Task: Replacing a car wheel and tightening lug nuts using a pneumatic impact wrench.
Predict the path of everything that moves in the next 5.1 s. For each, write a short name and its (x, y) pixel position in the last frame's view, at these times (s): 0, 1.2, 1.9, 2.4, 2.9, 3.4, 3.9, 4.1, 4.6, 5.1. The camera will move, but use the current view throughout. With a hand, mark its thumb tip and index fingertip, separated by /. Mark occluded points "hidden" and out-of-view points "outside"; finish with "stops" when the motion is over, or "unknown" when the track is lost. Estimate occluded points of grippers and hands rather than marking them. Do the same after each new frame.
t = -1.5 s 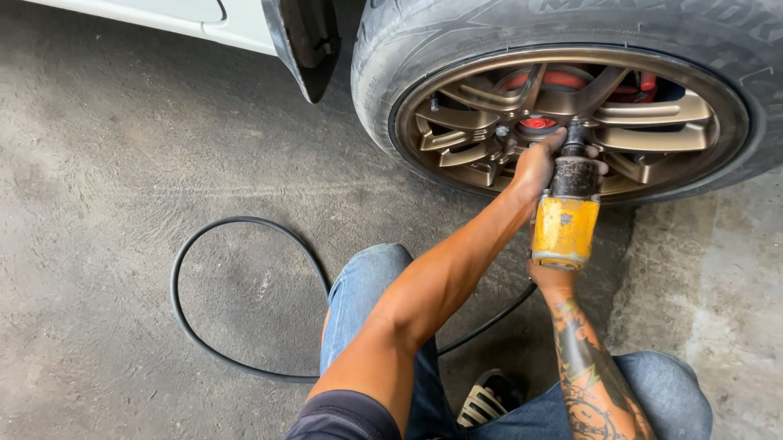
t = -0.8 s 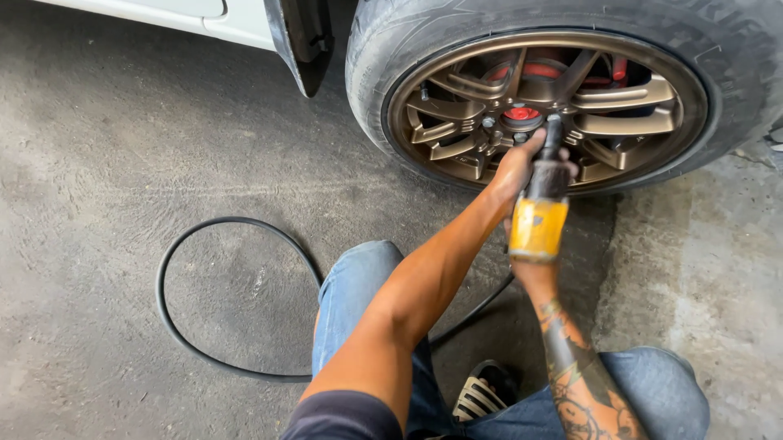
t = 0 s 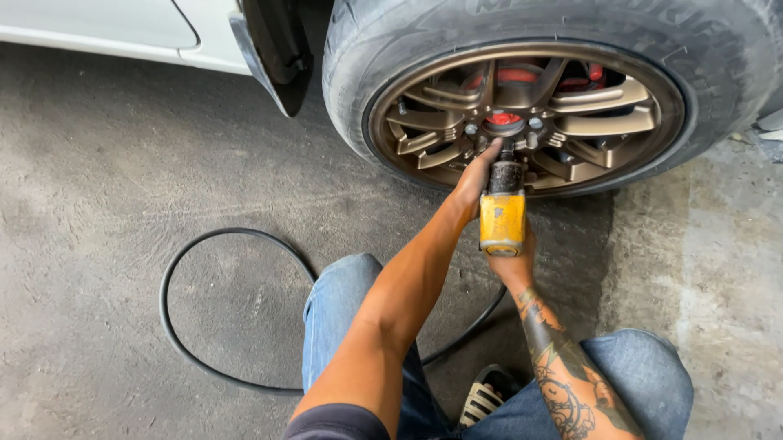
yellow pneumatic impact wrench: (503, 208) (499, 207) (478, 198) (470, 193) (480, 192) (480, 196) (475, 193) (473, 194) (475, 197) (479, 197)
left hand: (499, 140)/(522, 154) (491, 141)/(519, 152) (474, 124)/(507, 139) (474, 115)/(492, 132) (476, 116)/(520, 122) (476, 120)/(514, 125) (473, 120)/(507, 124) stops
right hand: (483, 231)/(498, 214) (479, 234)/(488, 222) (461, 229)/(481, 198) (452, 221)/(480, 187) (461, 215)/(478, 199) (462, 218)/(478, 198) (457, 223)/(477, 195) (457, 219)/(514, 168) (458, 224)/(501, 177) (458, 225)/(505, 175)

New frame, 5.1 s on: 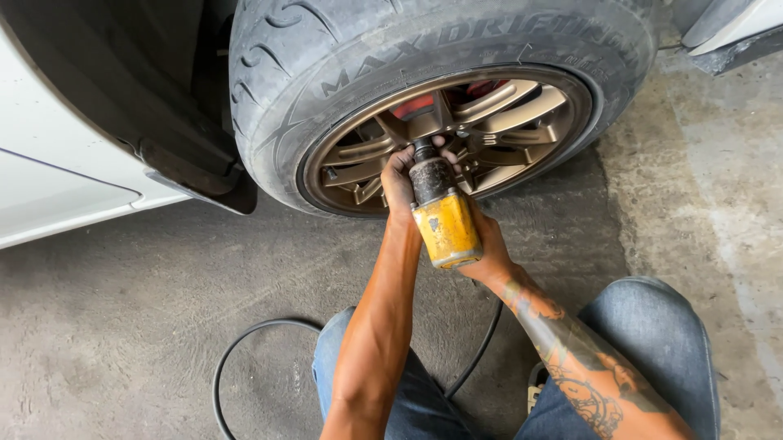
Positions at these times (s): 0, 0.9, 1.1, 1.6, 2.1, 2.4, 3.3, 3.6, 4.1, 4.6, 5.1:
yellow pneumatic impact wrench: (443, 213) (456, 232) (464, 228) (462, 229) (468, 226) (465, 221) (463, 218) (441, 226) (433, 217) (439, 218) (461, 226)
left hand: (409, 149)/(441, 140) (426, 173)/(453, 167) (438, 170)/(463, 168) (441, 162)/(460, 164) (448, 160)/(454, 165) (440, 156)/(463, 164) (434, 155)/(458, 159) (413, 169)/(442, 172) (410, 160)/(431, 162) (411, 168)/(439, 159) (436, 164)/(460, 164)
right hand: (437, 244)/(458, 183) (452, 258)/(478, 194) (458, 253)/(484, 194) (456, 255)/(480, 197) (457, 254)/(478, 200) (456, 246)/(475, 196) (458, 248)/(468, 201) (444, 254)/(456, 196) (435, 245)/(450, 185) (441, 244)/(449, 199) (456, 259)/(475, 200)

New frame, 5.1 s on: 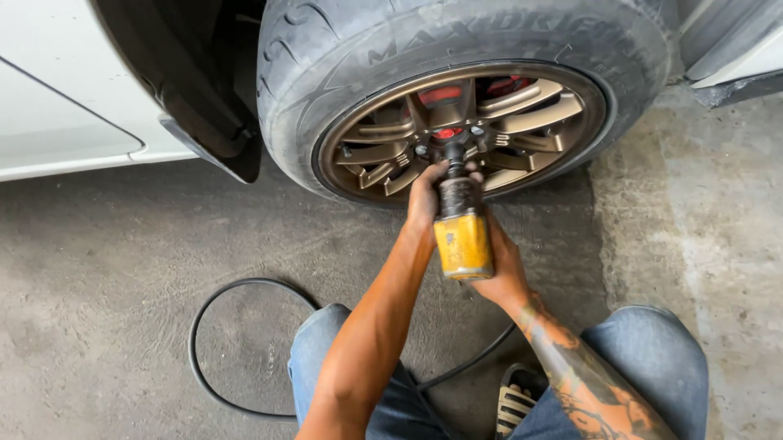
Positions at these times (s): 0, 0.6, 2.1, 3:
yellow pneumatic impact wrench: (462, 229) (483, 214) (480, 212) (480, 207)
left hand: (443, 162)/(468, 165) (458, 141)/(481, 147) (453, 141)/(479, 143) (451, 138)/(479, 142)
right hand: (453, 261)/(481, 202) (468, 240)/(486, 203) stops

